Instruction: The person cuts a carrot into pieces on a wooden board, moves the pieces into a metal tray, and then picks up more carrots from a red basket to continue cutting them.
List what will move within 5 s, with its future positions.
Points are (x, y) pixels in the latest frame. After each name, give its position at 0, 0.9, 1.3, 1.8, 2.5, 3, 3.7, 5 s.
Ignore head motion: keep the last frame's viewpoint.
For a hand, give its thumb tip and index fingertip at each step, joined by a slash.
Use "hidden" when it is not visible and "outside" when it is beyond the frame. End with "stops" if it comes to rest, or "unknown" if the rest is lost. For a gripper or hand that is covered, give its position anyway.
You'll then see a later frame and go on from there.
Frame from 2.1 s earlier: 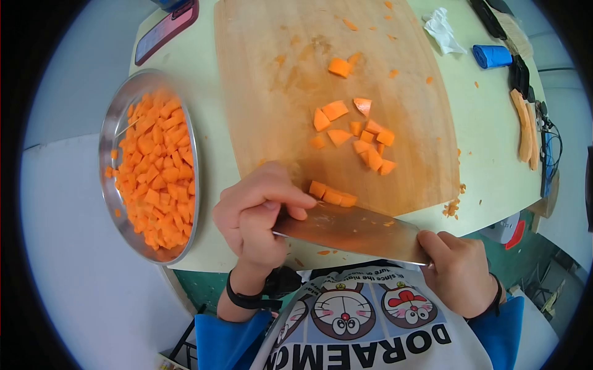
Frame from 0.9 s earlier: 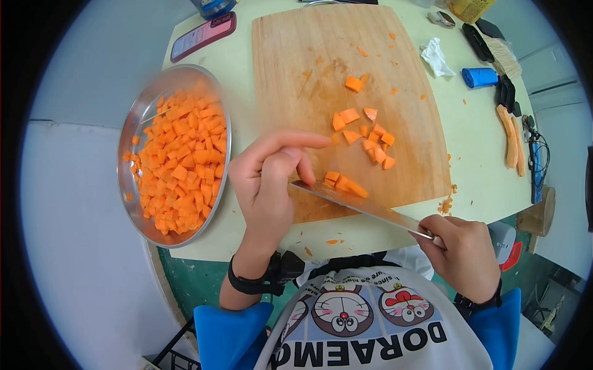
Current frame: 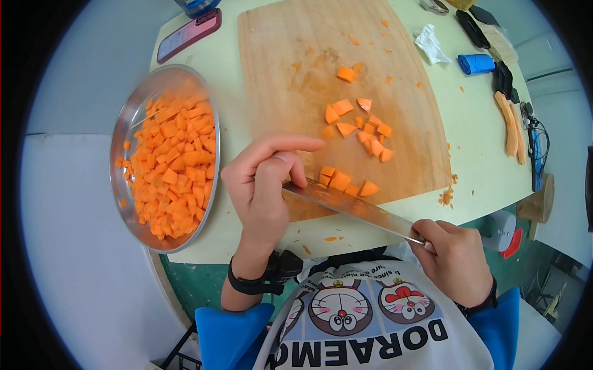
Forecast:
steel cleaver with black handle: (357, 209) (354, 209) (358, 209) (349, 205) (352, 199) (405, 151) (450, 156) (445, 145)
cut carrot pieces: (346, 182) (346, 182) (346, 182) (346, 182) (346, 182) (346, 182) (328, 164) (341, 157)
left hand: (282, 156)/(315, 143) (282, 155)/(314, 143) (281, 161)/(308, 163) (284, 172)/(305, 172) (276, 155)/(301, 159) (334, 202)/(322, 169) (337, 161)/(328, 128) (335, 145)/(329, 132)
right hand: (413, 245)/(422, 240) (409, 251)/(419, 243) (407, 254)/(421, 243) (413, 244)/(423, 237) (407, 230)/(418, 225) (450, 219)/(456, 226) (472, 216)/(477, 227) (466, 201)/(472, 218)

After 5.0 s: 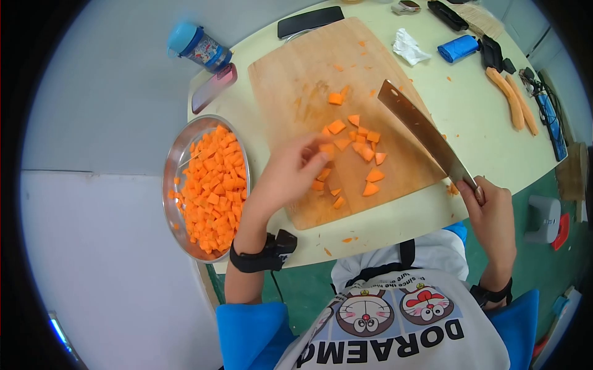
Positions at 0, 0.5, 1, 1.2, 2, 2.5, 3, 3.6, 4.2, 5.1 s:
steel cleaver with black handle: (429, 135) (427, 135) (425, 136) (424, 136) (426, 137) (448, 139) (438, 180) (377, 181) (361, 187) (186, 197)
cut carrot pieces: (338, 166) (343, 160) (343, 160) (343, 160) (347, 159) (349, 150) (358, 153) (350, 155) (337, 161) (185, 204)
left hand: (328, 158)/(325, 149) (296, 166)/(294, 159) (295, 180)/(294, 166) (291, 176)/(290, 163) (345, 196)/(333, 168) (338, 178)/(327, 168) (334, 129)/(330, 116) (324, 126)/(335, 113) (356, 150)/(356, 128) (178, 194)/(170, 188)
right hand: (463, 183)/(475, 200) (463, 185)/(475, 200) (461, 184)/(475, 201) (462, 185)/(475, 201) (465, 184)/(477, 198) (472, 187)/(477, 207) (444, 213)/(443, 221) (381, 211)/(381, 221) (369, 213)/(376, 224) (182, 199)/(199, 194)

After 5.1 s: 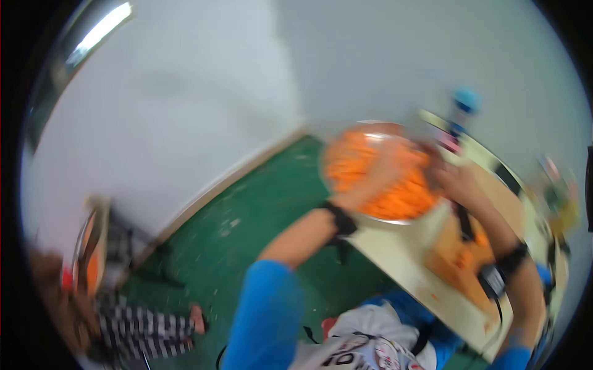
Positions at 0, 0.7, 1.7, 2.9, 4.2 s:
steel cleaver with black handle: (434, 171) (520, 193) (537, 320) (528, 332) (524, 259)
cut carrot pieces: (403, 165) (387, 176) hidden hidden hidden
small handful of carrot chunks: (468, 252) (468, 252) (488, 238) (495, 230) hidden
left hand: (416, 159)/(413, 148) (404, 179)/(399, 168) (480, 234)/(484, 228) (490, 231)/(492, 225) (423, 189)/(424, 178)
right hand: (435, 169)/(438, 181) (521, 214)/(523, 218) (513, 346)/(504, 350) (499, 361)/(491, 365) (522, 284)/(525, 289)

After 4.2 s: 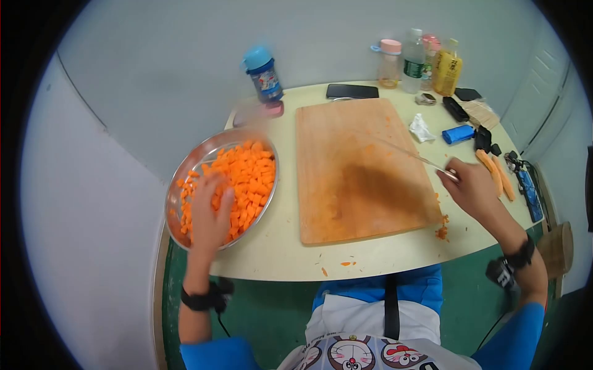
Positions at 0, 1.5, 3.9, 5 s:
steel cleaver with black handle: (412, 155) (388, 143) hidden hidden
left hand: (229, 191)/(225, 180) (353, 271)/(354, 269) unknown
right hand: (440, 175)/(451, 175) (457, 209)/(458, 204) unknown

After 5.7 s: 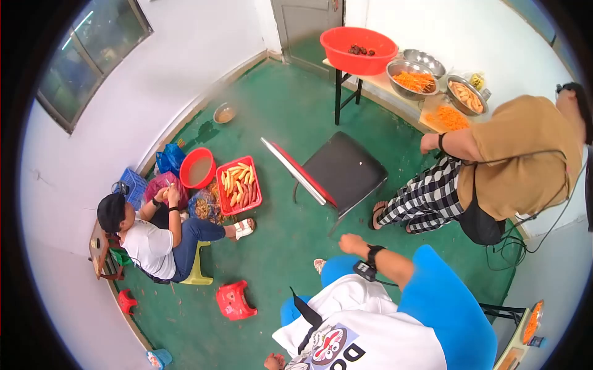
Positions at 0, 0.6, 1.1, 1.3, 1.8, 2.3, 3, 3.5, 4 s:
whole peeled carrot: hidden hidden hidden (229, 170) (229, 170) (232, 177) (235, 176) (234, 180) (222, 198)
left hand: (271, 352)/(275, 352) (234, 304)/(237, 301) (200, 271)/(203, 270) (206, 277)/(209, 279) (213, 214)/(215, 212) (218, 199)/(218, 197) (224, 198)/(224, 196) (226, 196)/(228, 192) (223, 196)/(227, 191)
right hand: (340, 245)/(345, 244) (297, 216)/(301, 215) (261, 193)/(265, 193) (250, 185)/(255, 185) (245, 184)/(247, 184) (237, 177)/(237, 173) (241, 181)/(239, 179) (238, 180)/(235, 177) (230, 197)/(225, 194)

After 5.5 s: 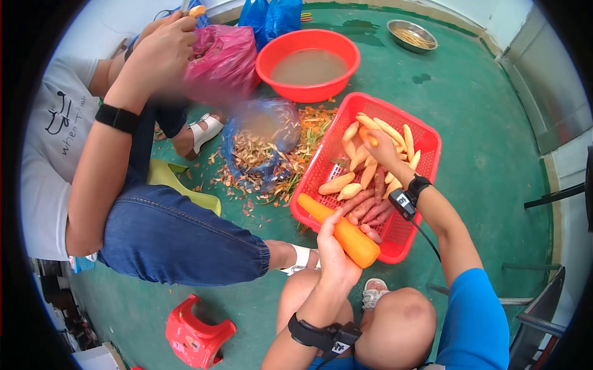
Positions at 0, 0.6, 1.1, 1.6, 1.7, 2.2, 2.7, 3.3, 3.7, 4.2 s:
whole peeled carrot: (342, 231) (558, 75) hidden hidden hidden hidden hidden hidden hidden hidden
longer whole peeled carrot: (367, 139) (478, 142) hidden hidden hidden hidden hidden hidden hidden hidden
left hand: (340, 209)/(357, 196) (404, 176)/(416, 191) unknown
right hand: (364, 138)/(368, 133) (484, 83)/(480, 93) unknown

